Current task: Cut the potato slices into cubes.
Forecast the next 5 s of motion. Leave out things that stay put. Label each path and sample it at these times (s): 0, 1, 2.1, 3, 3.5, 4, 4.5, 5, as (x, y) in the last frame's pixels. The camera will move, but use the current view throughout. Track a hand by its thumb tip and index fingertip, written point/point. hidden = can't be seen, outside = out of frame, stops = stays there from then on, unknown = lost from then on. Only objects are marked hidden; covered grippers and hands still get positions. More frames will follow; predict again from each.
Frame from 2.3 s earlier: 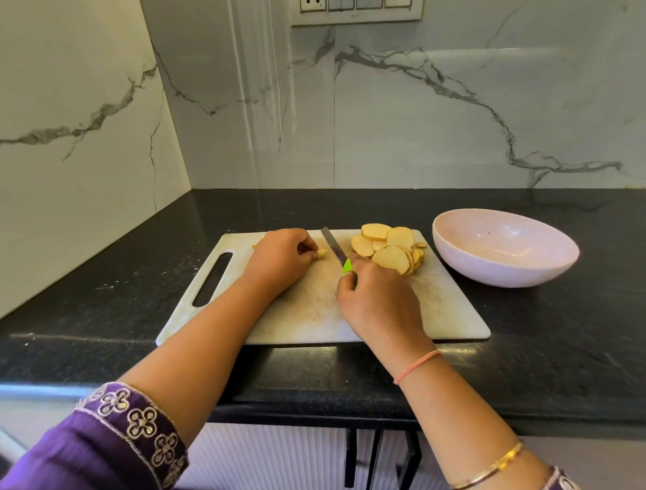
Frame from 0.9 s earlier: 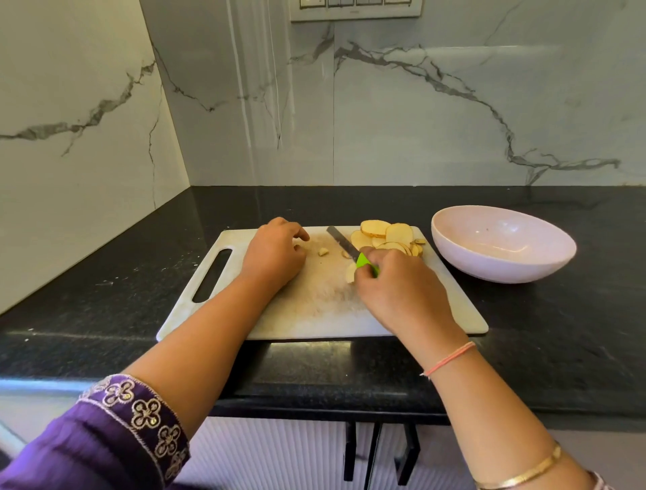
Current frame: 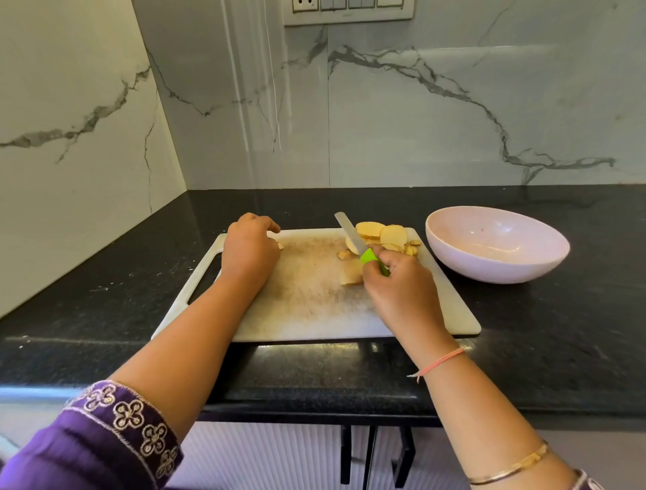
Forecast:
green-handled knife: (364, 251) (369, 252) (317, 253) (347, 269) (334, 266) (316, 258) (306, 252) (330, 264)
small potato slice piece: (344, 255) (324, 256) (310, 255) (316, 255) (304, 251) (299, 250) (304, 252) (310, 253)
left hand: (261, 236)/(275, 224) (326, 254)/(317, 236) (308, 252)/(305, 245) (314, 251)/(310, 238) (298, 252)/(306, 236) (303, 247)/(299, 229) (302, 250)/(295, 235) (289, 247)/(294, 226)
right hand: (372, 255)/(365, 241) (375, 257)/(368, 241) (318, 266)/(320, 269) (347, 267)/(346, 261) (334, 265)/(332, 260) (318, 265)/(321, 267) (309, 268)/(309, 272) (330, 264)/(328, 259)

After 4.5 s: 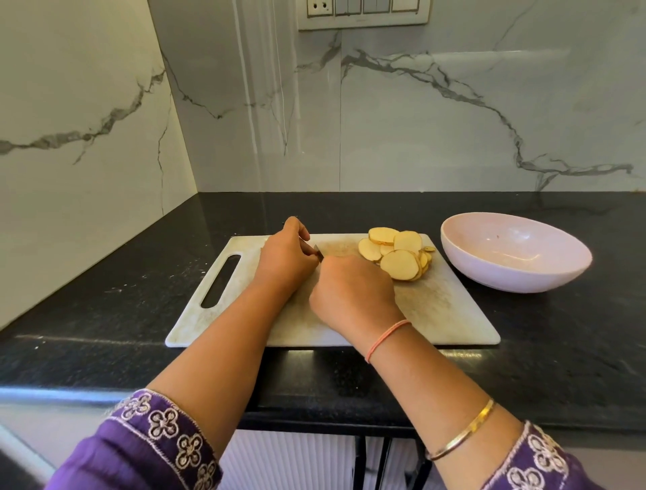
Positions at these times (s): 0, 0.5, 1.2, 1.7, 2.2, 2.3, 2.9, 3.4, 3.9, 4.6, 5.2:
green-handled knife: (320, 257) (346, 269) (360, 260) (364, 260) (349, 269) (348, 269) (339, 260) (346, 278) (375, 253) (378, 254) (386, 249)
small potato slice piece: (323, 257) (330, 259) (330, 259) (335, 257) (334, 261) (332, 261) (335, 264) (326, 262) (339, 263) hidden hidden
left hand: (314, 254)/(307, 238) (301, 250)/(306, 229) (270, 251)/(284, 255) (336, 252)/(340, 249) (325, 255)/(326, 255) (323, 256)/(326, 256) (326, 259)/(328, 265) (318, 251)/(321, 255) (323, 253)/(335, 253) (328, 250)/(330, 252) (366, 257)/(367, 257)
right hand: (323, 272)/(323, 276) (346, 269)/(343, 264) (365, 262)/(362, 240) (370, 262)/(363, 250) (352, 267)/(349, 251) (349, 268)/(347, 250) (341, 270)/(342, 273) (344, 279)/(346, 277) (379, 253)/(371, 235) (383, 256)/(380, 236) (395, 254)/(382, 252)

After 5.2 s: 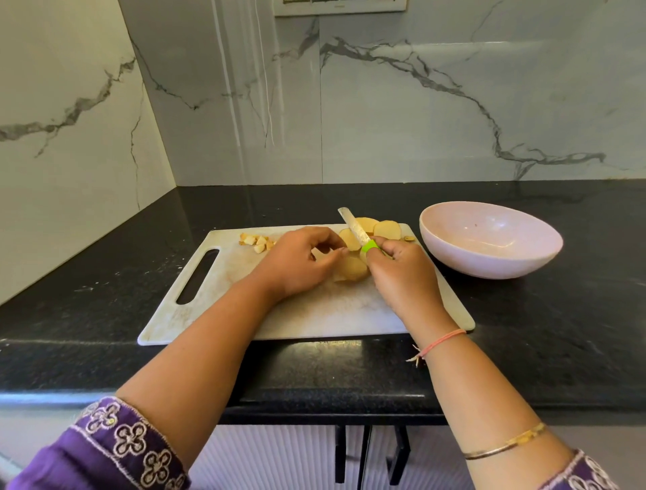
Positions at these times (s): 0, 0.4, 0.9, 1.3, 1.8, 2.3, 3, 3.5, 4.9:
green-handled knife: (365, 241) (367, 241) (367, 242) (367, 243) (335, 233) (318, 238) (322, 261) (316, 261) (335, 274)
round potato slice: (350, 265) (354, 262) (351, 256) (339, 242) (314, 261) (310, 264) (306, 260) stops
left hand: (346, 250)/(347, 250) (361, 270)/(361, 247) (355, 266)/(357, 242) (343, 249)/(338, 226) (318, 263)/(321, 248) (311, 266)/(310, 252) (312, 261)/(304, 253) (309, 257)/(303, 254) (299, 250)/(298, 246)
right hand: (374, 246)/(362, 244) (376, 246)/(364, 241) (375, 245)/(364, 239) (376, 248)/(362, 242) (345, 242)/(334, 222) (328, 247)/(319, 231) (325, 260)/(331, 272) (318, 263)/(322, 264) (334, 275)/(346, 294)

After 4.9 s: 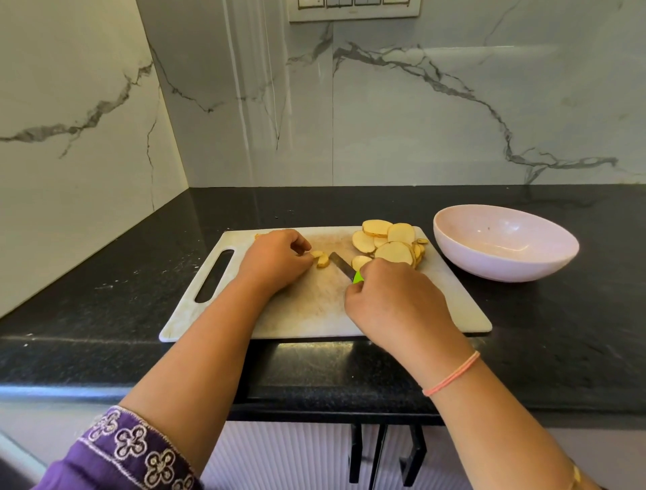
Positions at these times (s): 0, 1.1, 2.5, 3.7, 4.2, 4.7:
green-handled knife: (352, 274) (352, 274) (334, 262) (325, 260) (315, 260) (323, 277)
left hand: (312, 251)/(311, 246) (315, 257)/(314, 244) (317, 260)/(312, 249) (315, 260)/(300, 236) (312, 258)/(296, 234) (306, 257)/(293, 236)
right hand: (350, 275)/(363, 294) (347, 274)/(361, 291) (335, 265)/(339, 275) (329, 263)/(331, 266) (315, 277)/(319, 279) (321, 282)/(329, 290)

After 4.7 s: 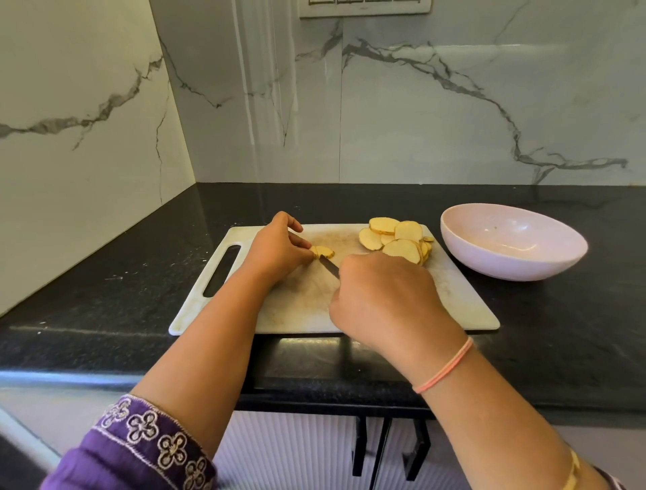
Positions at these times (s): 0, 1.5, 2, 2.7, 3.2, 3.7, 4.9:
green-handled knife: (334, 270) (369, 244) (369, 244) (388, 236) (397, 230) (390, 233) (350, 255)
round potato slice: (322, 252) (325, 248) (315, 245) (306, 237) hidden hidden hidden
round potato slice: (374, 258) (374, 258) (374, 258) (374, 258) (382, 258) (357, 245) (336, 254)
left hand: (315, 251)/(303, 230) (332, 245)/(336, 236) (325, 241)/(330, 240) (294, 232)/(308, 224) (381, 268)/(376, 242) (350, 243)/(350, 230) (335, 257)/(325, 227)
right hand: (332, 274)/(340, 283) (377, 244)/(371, 235) (378, 245)/(372, 235) (397, 242)/(384, 238) (405, 239)/(391, 230) (398, 239)/(387, 231) (349, 252)/(358, 262)

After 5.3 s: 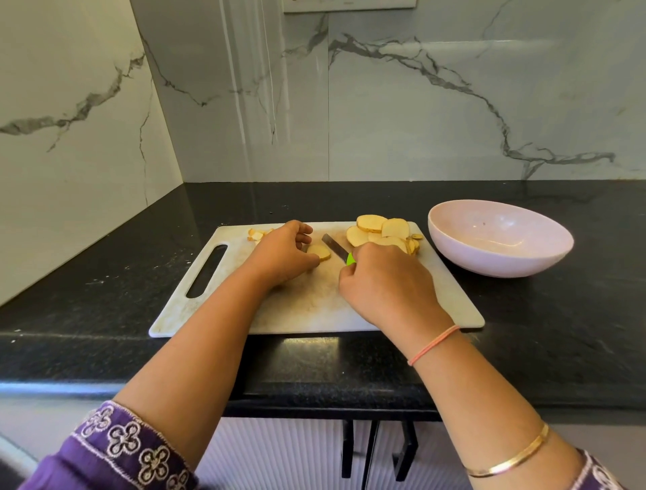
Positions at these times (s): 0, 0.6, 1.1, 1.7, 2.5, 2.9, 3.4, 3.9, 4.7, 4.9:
green-handled knife: (345, 256) (331, 256) (342, 255) (318, 251) (350, 264) (352, 255) (341, 261) (347, 254) (331, 258) (342, 269)
left hand: (318, 255)/(312, 227) (322, 253)/(312, 230) (317, 258)/(308, 230) (313, 251)/(307, 227) (316, 253)/(314, 230) (319, 250)/(311, 228) (318, 254)/(316, 235) (318, 246)/(318, 240) (313, 248)/(313, 250) (310, 250)/(312, 249)
right hand: (344, 257)/(353, 270) (331, 266)/(335, 270) (343, 256)/(353, 272) (323, 261)/(325, 266) (349, 266)/(360, 280) (352, 256)/(364, 274) (339, 266)/(344, 273) (346, 255)/(358, 271) (337, 262)/(346, 274) (343, 270)/(361, 284)

